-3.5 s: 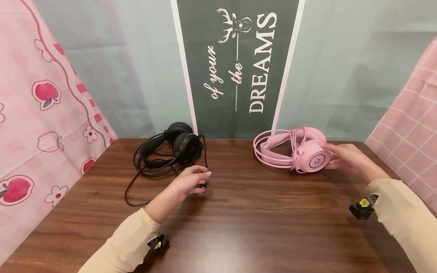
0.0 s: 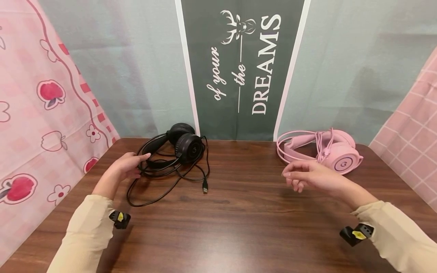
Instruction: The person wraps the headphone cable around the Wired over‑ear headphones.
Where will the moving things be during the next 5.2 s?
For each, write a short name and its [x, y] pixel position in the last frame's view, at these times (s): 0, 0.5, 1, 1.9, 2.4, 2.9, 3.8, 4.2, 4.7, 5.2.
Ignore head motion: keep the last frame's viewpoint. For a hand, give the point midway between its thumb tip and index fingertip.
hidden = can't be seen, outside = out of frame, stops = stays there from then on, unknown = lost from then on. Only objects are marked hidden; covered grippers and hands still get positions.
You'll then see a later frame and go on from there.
black wired over-ear headphones: [173, 149] [173, 150] [173, 150] [175, 150] [175, 151] [176, 151] [182, 153] [198, 157] [214, 163] [232, 172]
left hand: [143, 154] [143, 155] [143, 155] [150, 159] [151, 159] [149, 163] [154, 162] [170, 163] [185, 170] [200, 176]
right hand: [291, 178] [285, 179] [281, 179] [280, 179] [280, 181] [279, 183] [282, 178] [283, 171] stops

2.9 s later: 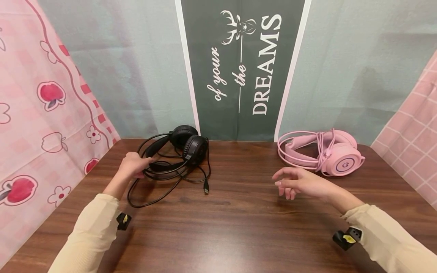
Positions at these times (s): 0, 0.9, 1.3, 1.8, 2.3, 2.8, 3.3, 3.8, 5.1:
black wired over-ear headphones: [176, 152] [183, 154] [198, 158] [214, 164] [233, 173] [248, 181] stops
left hand: [149, 164] [154, 163] [170, 164] [185, 171] [201, 177] [213, 180] [217, 182] [218, 177] [214, 177]
right hand: [280, 184] [283, 179] [284, 172] [285, 175] [286, 173] [291, 171] stops

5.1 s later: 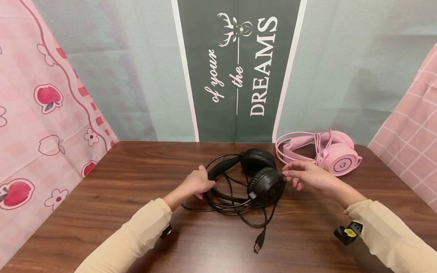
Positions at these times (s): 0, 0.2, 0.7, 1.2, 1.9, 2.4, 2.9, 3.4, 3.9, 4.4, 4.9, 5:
black wired over-ear headphones: [247, 180] [247, 181] [246, 180] [246, 181] [247, 181] [246, 179] [245, 177] [241, 168] [242, 153] [238, 147] [236, 151] [236, 151]
left hand: [212, 179] [213, 179] [212, 180] [213, 180] [212, 178] [211, 177] [210, 175] [204, 169] [201, 160] [198, 158] stops
right hand: [290, 174] [290, 173] [290, 173] [291, 173] [294, 171] [296, 170] [298, 170] [298, 168] [289, 168] [285, 178] [283, 183] [282, 183]

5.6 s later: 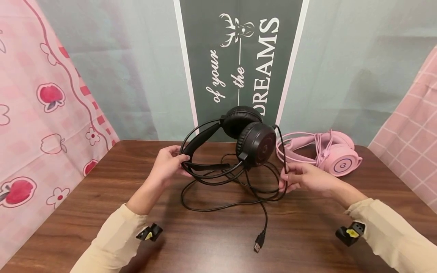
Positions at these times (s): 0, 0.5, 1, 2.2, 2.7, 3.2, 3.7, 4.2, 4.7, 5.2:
black wired over-ear headphones: [231, 144] [222, 139] [216, 140] [206, 150] [208, 154] [202, 142] [197, 139] [190, 137] [185, 136] [185, 138]
left hand: [192, 156] [183, 153] [176, 153] [168, 161] [169, 162] [165, 159] [161, 159] [156, 157] [151, 157] [151, 159]
right hand: [288, 181] [295, 173] [310, 171] [322, 167] [327, 162] [327, 174] [328, 165] [329, 164] unknown

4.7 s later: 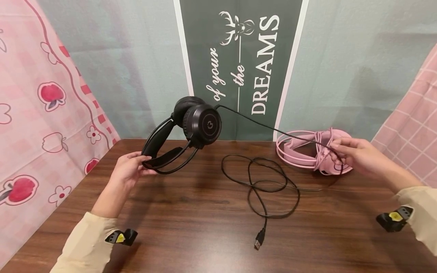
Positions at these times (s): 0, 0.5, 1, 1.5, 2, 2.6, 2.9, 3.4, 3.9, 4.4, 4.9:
black wired over-ear headphones: [185, 134] [185, 136] [204, 144] [224, 149] [230, 154] [235, 162] [235, 161] [237, 165] [238, 174] [237, 177] [231, 179]
left hand: [152, 156] [151, 157] [171, 160] [189, 161] [195, 162] [198, 165] [198, 165] [199, 165] [198, 166] [196, 168] [191, 167]

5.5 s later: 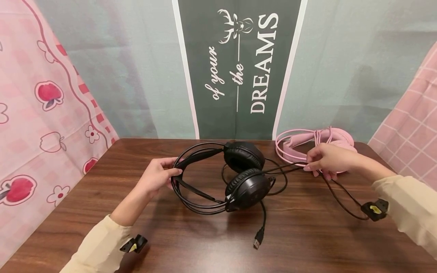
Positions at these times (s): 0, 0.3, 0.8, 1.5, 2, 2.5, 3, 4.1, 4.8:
black wired over-ear headphones: [225, 177] [225, 176] [228, 180] [236, 189] [245, 195] [249, 199] [247, 187] [222, 142] [206, 129]
left hand: [185, 167] [186, 168] [188, 170] [196, 174] [205, 176] [209, 178] [205, 174] [182, 156] [171, 153]
right hand: [315, 172] [317, 168] [315, 146] [297, 127] [281, 124] [273, 137] [279, 153] [302, 159] [301, 168]

